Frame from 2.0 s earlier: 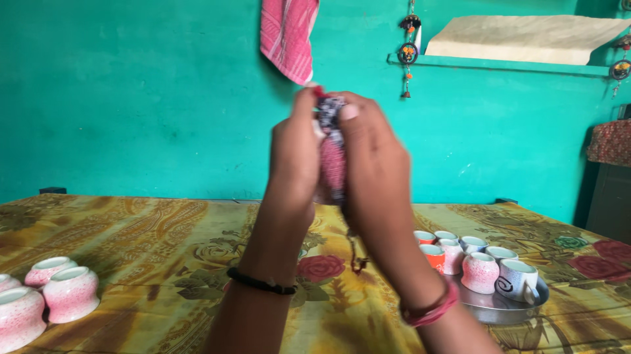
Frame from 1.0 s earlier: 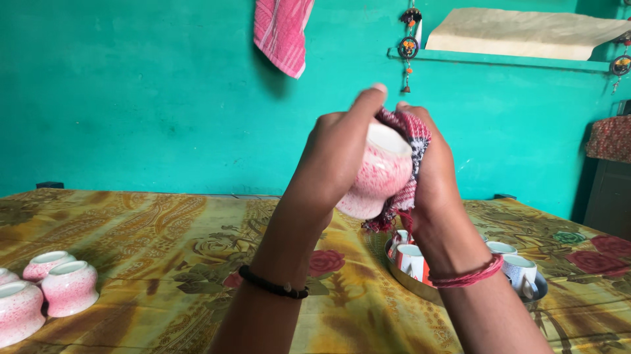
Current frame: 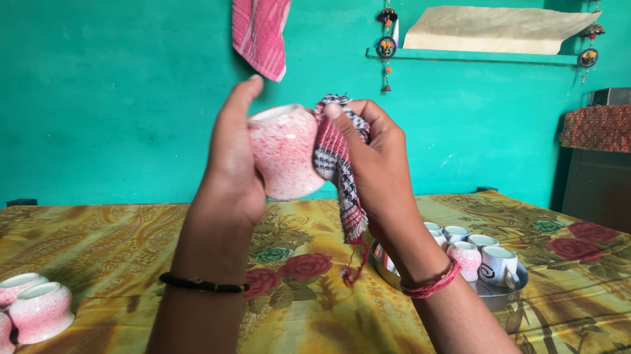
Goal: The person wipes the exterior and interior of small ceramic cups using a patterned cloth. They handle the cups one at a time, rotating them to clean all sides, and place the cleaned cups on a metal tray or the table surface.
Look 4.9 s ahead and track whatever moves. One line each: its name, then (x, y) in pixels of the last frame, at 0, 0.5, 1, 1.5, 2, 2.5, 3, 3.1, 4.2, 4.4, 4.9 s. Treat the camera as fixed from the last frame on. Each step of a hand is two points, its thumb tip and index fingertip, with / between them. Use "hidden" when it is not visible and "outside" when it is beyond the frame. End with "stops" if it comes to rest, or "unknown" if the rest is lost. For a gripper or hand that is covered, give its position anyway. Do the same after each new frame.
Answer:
pink speckled ceramic cup: (286, 152) (260, 144) (298, 161) (333, 155) (341, 146) (369, 144) (330, 131) (348, 150) (275, 122) (275, 110) (254, 133)
red, black and white checked cloth: (338, 157) (323, 166) (351, 179) (367, 160) (381, 180) (398, 201) (403, 170) (411, 162) (306, 199) (308, 181) (262, 174)
left hand: (253, 78)/(299, 106) (217, 80)/(261, 98) (252, 76)/(309, 118) (311, 98)/(335, 139) (365, 175)/(331, 102) (373, 193)/(378, 95) (310, 102)/(331, 116) (323, 109)/(348, 134) (252, 72)/(271, 122) (239, 55)/(266, 103) (222, 87)/(246, 123)
right hand: (335, 111)/(327, 123) (303, 141)/(300, 113) (341, 107)/(329, 143) (373, 87)/(380, 133) (387, 108)/(379, 132) (388, 124)/(375, 115) (430, 93)/(425, 103) (448, 101)/(454, 117) (277, 157)/(269, 156) (358, 86)/(276, 101) (242, 190)/(240, 144)

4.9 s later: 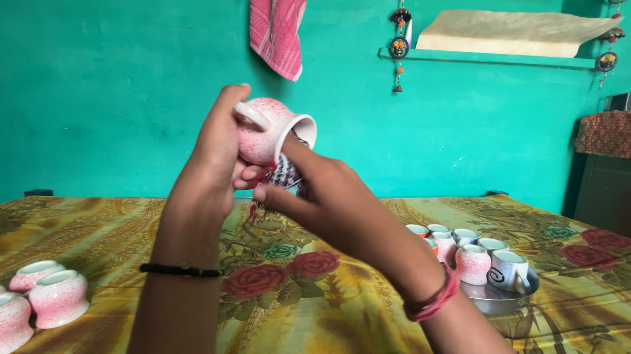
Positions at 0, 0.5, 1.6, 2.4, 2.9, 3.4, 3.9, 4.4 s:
pink speckled ceramic cup: (272, 133) (305, 144) (299, 147) (290, 136) (299, 141) (298, 131) (304, 144) (271, 163)
red, black and white checked cloth: (281, 173) (340, 139) (337, 152) (314, 149) (333, 141) (322, 147) (342, 146) (277, 188)
left hand: (244, 86)/(265, 123) (307, 93)/(313, 124) (314, 115)/(312, 107) (287, 95)/(299, 111) (298, 88)/(302, 103) (290, 90)/(303, 106) (313, 97)/(316, 118) (274, 109)/(287, 148)
right hand: (262, 187)/(260, 143) (343, 118)/(324, 141) (337, 122)/(325, 142) (295, 144)/(286, 157) (340, 114)/(320, 140) (315, 139)/(299, 162) (350, 122)/(327, 142) (257, 199)/(279, 191)

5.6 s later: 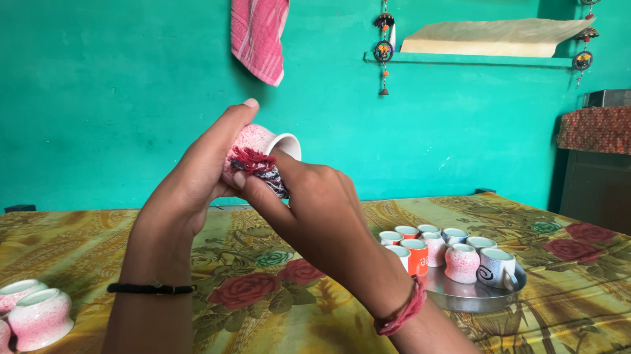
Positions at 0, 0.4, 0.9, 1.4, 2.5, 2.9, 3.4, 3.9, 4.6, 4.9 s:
pink speckled ceramic cup: (259, 149) (297, 155) (275, 146) (303, 150) (286, 140) (280, 129) (274, 127) (276, 122) (274, 119) (271, 117)
red, black and white checked cloth: (260, 168) (338, 166) (309, 142) (341, 167) (333, 156) (325, 135) (322, 131) (338, 114) (337, 102) (326, 132)
left hand: (250, 107)/(265, 144) (308, 137)/(307, 120) (277, 109)/(284, 128) (312, 127)/(311, 110) (277, 93)/(295, 88) (252, 74)/(285, 86) (257, 82)/(286, 93) (269, 85)/(291, 99) (255, 80)/(290, 99) (256, 77)/(296, 98)
right hand: (246, 182)/(265, 181) (330, 135)/(319, 151) (287, 140)/(290, 166) (330, 132)/(318, 149) (324, 125)/(310, 139) (324, 107)/(306, 138) (292, 128)/(284, 156) (314, 114)/(309, 126) (332, 103)/(327, 94) (284, 127)/(280, 117)

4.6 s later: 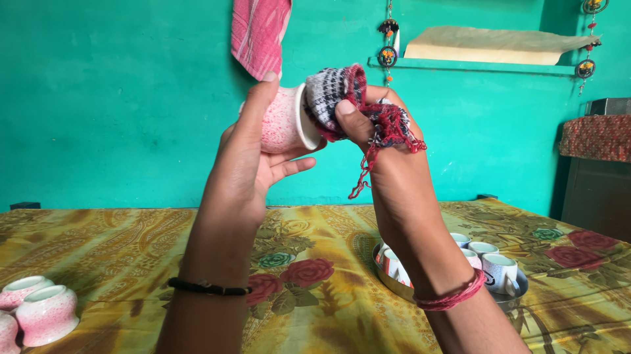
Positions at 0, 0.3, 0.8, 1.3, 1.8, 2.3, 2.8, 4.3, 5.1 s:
pink speckled ceramic cup: (283, 119) (280, 117) (285, 122) (284, 120) (284, 128) (279, 114) (274, 125) (291, 126) (296, 128)
red, black and white checked cloth: (347, 103) (336, 133) (326, 158) (337, 135) (323, 161) (333, 143) (306, 137) (338, 131) (346, 136)
left hand: (266, 80)/(298, 99) (267, 77)/(304, 99) (278, 88)/(301, 107) (274, 82)/(296, 97) (280, 96)/(297, 110) (277, 97)/(289, 78) (264, 92)/(294, 112) (286, 84)/(317, 118) (294, 93)/(314, 113)
right hand: (342, 104)/(337, 95) (295, 127)/(289, 117) (281, 150)/(282, 129) (290, 141)/(305, 115) (274, 166)/(281, 152) (366, 99)/(344, 133) (280, 136)/(271, 150) (312, 108)/(316, 179) (349, 112)/(351, 130)

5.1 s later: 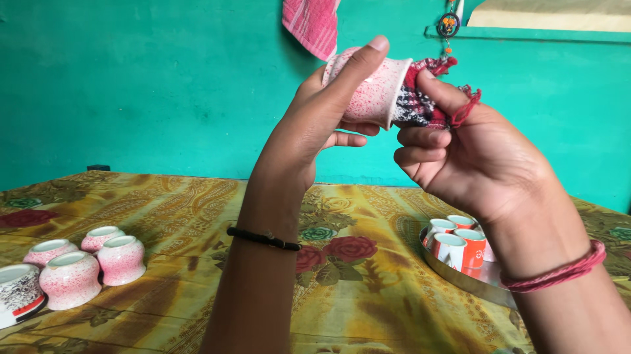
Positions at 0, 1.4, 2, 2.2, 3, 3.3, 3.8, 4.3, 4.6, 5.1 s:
pink speckled ceramic cup: (368, 89) hidden (348, 184) (332, 198) (337, 249) (343, 258) stops
red, black and white checked cloth: (421, 98) (393, 107) (379, 125) (355, 149) (345, 203) (337, 220) (352, 228) (367, 237) (385, 251) (394, 251)
left hand: (376, 47)/(384, 78) (377, 148)/(360, 110) (363, 183)/(353, 135) (344, 202)/(329, 174) (340, 246)/(326, 236) (360, 240)/(350, 218) outside (411, 289)/(437, 236) (407, 273)/(451, 223) (441, 282)/(501, 224)
right hand: (428, 72)/(428, 92) (383, 128)/(382, 98) (377, 143)/(377, 126) (343, 160)/(348, 142) (336, 217)/(344, 203) (330, 234)/(343, 212) (359, 250)/(368, 236) (369, 251)/(367, 236) (382, 248)/(369, 226) (411, 253)/(394, 223)

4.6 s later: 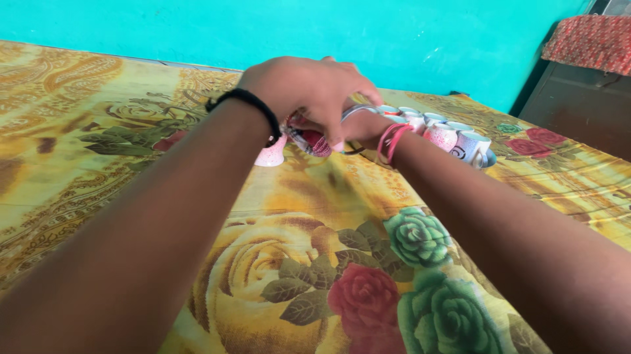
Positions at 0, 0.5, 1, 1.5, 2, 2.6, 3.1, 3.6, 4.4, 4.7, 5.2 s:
red, black and white checked cloth: (311, 140) (319, 138) (326, 125) (278, 92) (260, 104) (276, 117) (263, 122) (265, 121) (272, 121) (274, 122) (287, 118)
left hand: (329, 151)/(376, 100) (362, 154)/(423, 92) (369, 143)/(387, 90) (265, 158)/(254, 101) (283, 159)/(287, 144) (290, 172)/(272, 134) (294, 175)/(276, 135) (293, 174)/(282, 142) (298, 177)/(276, 141) stops
right hand: (307, 136)/(294, 114) (335, 137)/(321, 110) (345, 123)/(315, 89) (262, 87)/(285, 67) (265, 116)/(264, 96) (280, 123)/(267, 112) (269, 130)/(267, 120) (272, 130)/(267, 122) (274, 127)/(264, 110) (293, 130)/(277, 119) (280, 126)/(291, 116)

